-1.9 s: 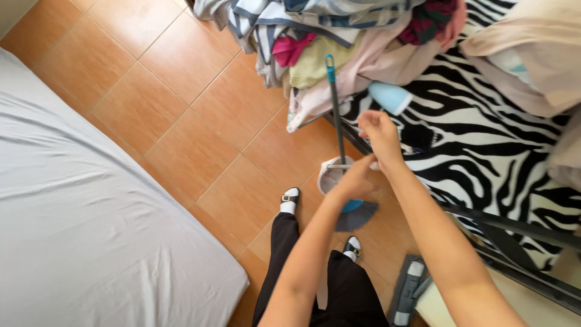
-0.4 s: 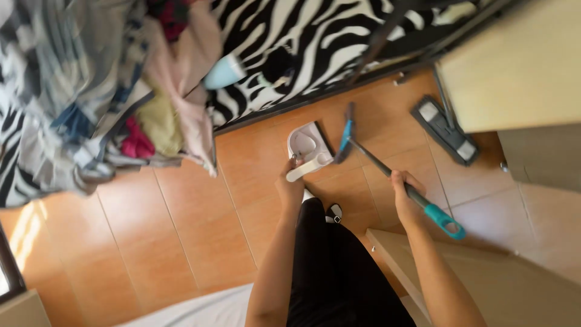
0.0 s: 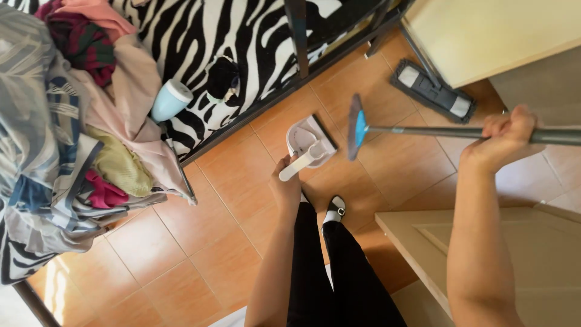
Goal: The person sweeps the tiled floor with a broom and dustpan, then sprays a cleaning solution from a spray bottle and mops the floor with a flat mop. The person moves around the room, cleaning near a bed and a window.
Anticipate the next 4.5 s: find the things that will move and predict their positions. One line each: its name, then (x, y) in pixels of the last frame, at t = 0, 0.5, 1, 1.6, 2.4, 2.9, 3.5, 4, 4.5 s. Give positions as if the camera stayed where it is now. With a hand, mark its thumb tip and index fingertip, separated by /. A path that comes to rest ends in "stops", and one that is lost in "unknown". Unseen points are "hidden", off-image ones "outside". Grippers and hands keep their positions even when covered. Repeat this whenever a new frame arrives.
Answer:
broom with teal and grey handle: (418, 131) (368, 127) (442, 158) (426, 189) (470, 227) (441, 239) (481, 262) (494, 285) (504, 303)
white long-handled dustpan: (309, 144) (324, 135) (349, 141) (392, 139) (422, 165) (424, 181) (448, 207) (471, 233) (487, 236)
left hand: (294, 156)/(293, 157) (322, 149)/(318, 153) (329, 172)/(327, 160) (369, 160)/(369, 151) (394, 175)/(399, 167) (402, 181)/(396, 180) (411, 215)/(413, 212) (436, 239)/(433, 238) (451, 239)/(455, 231)
right hand: (522, 109)/(517, 130) (361, 145)/(370, 156) (536, 206)/(524, 216) (432, 201)/(428, 207) (470, 234)/(458, 243) (454, 273)/(444, 280) (478, 278)/(468, 289) (482, 319)/outside outside

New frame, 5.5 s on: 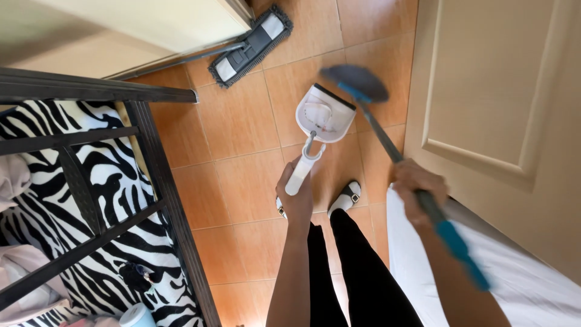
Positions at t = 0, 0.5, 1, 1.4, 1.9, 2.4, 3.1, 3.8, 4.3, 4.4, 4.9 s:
broom with teal and grey handle: (383, 138) (442, 89) (388, 137) (418, 15) outside (394, 40) (369, 101) (339, 98) (298, 196) (295, 194) (242, 173)
white long-handled dustpan: (322, 119) (317, 133) (323, 125) (325, 81) (315, 22) (313, 28) (310, 61) (269, 157) (241, 176) (238, 175) (192, 200)
left hand: (305, 167)/(305, 157) (298, 175)/(297, 166) (316, 157)/(318, 162) (295, 121)/(297, 116) (306, 79)/(301, 65) (297, 82)/(298, 87) (293, 107)/(295, 111) (243, 199)/(248, 196) (227, 210)/(234, 207) (222, 215)/(230, 218) (176, 239)/(181, 240)
right hand: (402, 177)/(406, 188) (529, 123)/(527, 134) (435, 166)/(440, 174) (508, 46)/(514, 58) (406, 14)/(417, 29) (540, 84)/(524, 112) (423, 144)/(420, 151) (353, 117)/(359, 122) (373, 226)/(375, 239) (405, 239)/(401, 260) (238, 198)/(250, 209)

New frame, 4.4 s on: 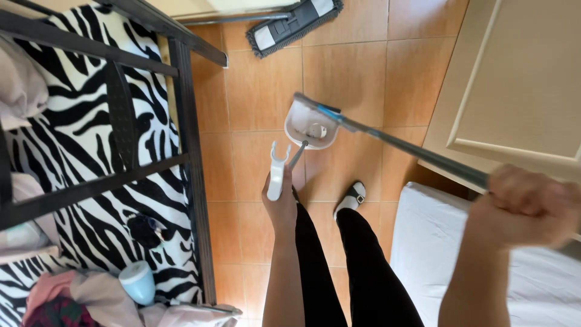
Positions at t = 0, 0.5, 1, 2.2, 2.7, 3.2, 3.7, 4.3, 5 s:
broom with teal and grey handle: (399, 145) (340, 117) (304, 187) (416, 205) (336, 219) (354, 176) (248, 167) (166, 161) (192, 217)
white long-handled dustpan: (310, 129) (256, 147) (245, 151) (291, 169) (310, 175) (259, 167) (209, 162) (191, 172) (188, 187)
left hand: (286, 168)/(289, 175) (232, 186)/(234, 189) (225, 187)/(228, 189) (264, 213)/(267, 196) (294, 206)/(295, 194) (226, 214)/(226, 200) (193, 200)/(196, 196) (172, 219)/(179, 216) (176, 226)/(184, 223)
right hand: (558, 190)/(538, 215) (328, 144)/(335, 159) (384, 241)/(385, 249) (453, 264)/(439, 272) (318, 248)/(327, 264) (440, 261)/(435, 276) (232, 209)/(242, 222) (205, 204)/(239, 206) (231, 253)/(244, 258)

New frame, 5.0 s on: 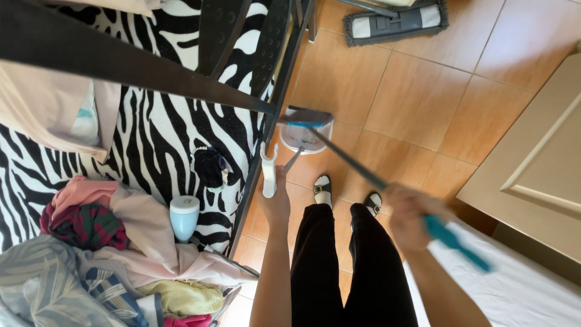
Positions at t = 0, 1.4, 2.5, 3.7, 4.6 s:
broom with teal and grey handle: (350, 161) (336, 190) (338, 247) (335, 293) (322, 321)
white long-handled dustpan: (304, 135) (285, 214) (275, 255) (286, 312) outside
left hand: (280, 169)/(282, 169) (295, 246)/(303, 246) (281, 282)/(287, 290) outside outside
right hand: (396, 206)/(399, 216) (356, 224)/(360, 228) (380, 288)/(374, 276) outside outside

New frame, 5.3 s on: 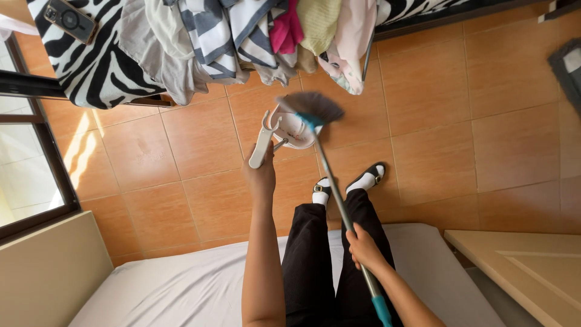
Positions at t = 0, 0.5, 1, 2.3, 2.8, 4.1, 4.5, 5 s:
broom with teal and grey handle: (332, 182) (369, 137) (313, 186) (370, 174) (308, 226) (231, 172) (198, 230) (197, 192)
white long-handled dustpan: (292, 130) (267, 138) (252, 146) (239, 193) (240, 204) (140, 219) (109, 224) (110, 234)
left hand: (270, 143)/(269, 147) (228, 168)/(234, 171) (231, 161)/(236, 167) (218, 219)/(217, 215) (230, 214)/(228, 214) (103, 248)/(116, 252) (96, 241)/(107, 246) (80, 261)/(92, 263)
right hand: (347, 232)/(350, 222) (371, 167)/(369, 158) (344, 235)/(343, 215) (381, 211)/(379, 209) (338, 262)/(337, 262) (237, 193)/(239, 193) (213, 255)/(217, 241) (215, 228)/(221, 216)

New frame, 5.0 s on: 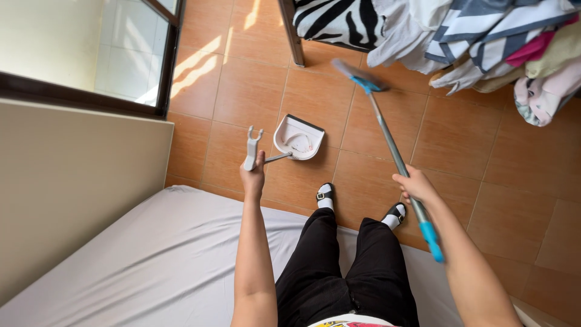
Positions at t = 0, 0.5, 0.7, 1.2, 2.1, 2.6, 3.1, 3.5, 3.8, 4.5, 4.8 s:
broom with teal and grey handle: (388, 139) (328, 176) (321, 161) (276, 108) (187, 33) (185, 116) (163, 75) (158, 92) (163, 122) outside outside
white long-handled dustpan: (298, 140) (279, 144) (263, 143) (212, 125) (143, 114) (113, 119) (92, 122) (88, 123) (88, 126) outside outside
left hand: (262, 151)/(264, 159) (258, 156)/(258, 163) (240, 168)/(244, 175) (199, 147)/(204, 154) (123, 147)/(135, 157) (97, 141)/(108, 151) (75, 151)/(89, 160) (73, 152)/(85, 158) (74, 149)/(86, 155) (89, 25)/(96, 31) outside
right hand: (394, 176)/(394, 169) (350, 213)/(347, 199) (349, 202)/(347, 184) (293, 128)/(294, 132) (211, 51)/(213, 50) (203, 131)/(207, 134) (182, 87)/(192, 83) (171, 103)/(178, 107) (182, 130)/(189, 129) outside outside

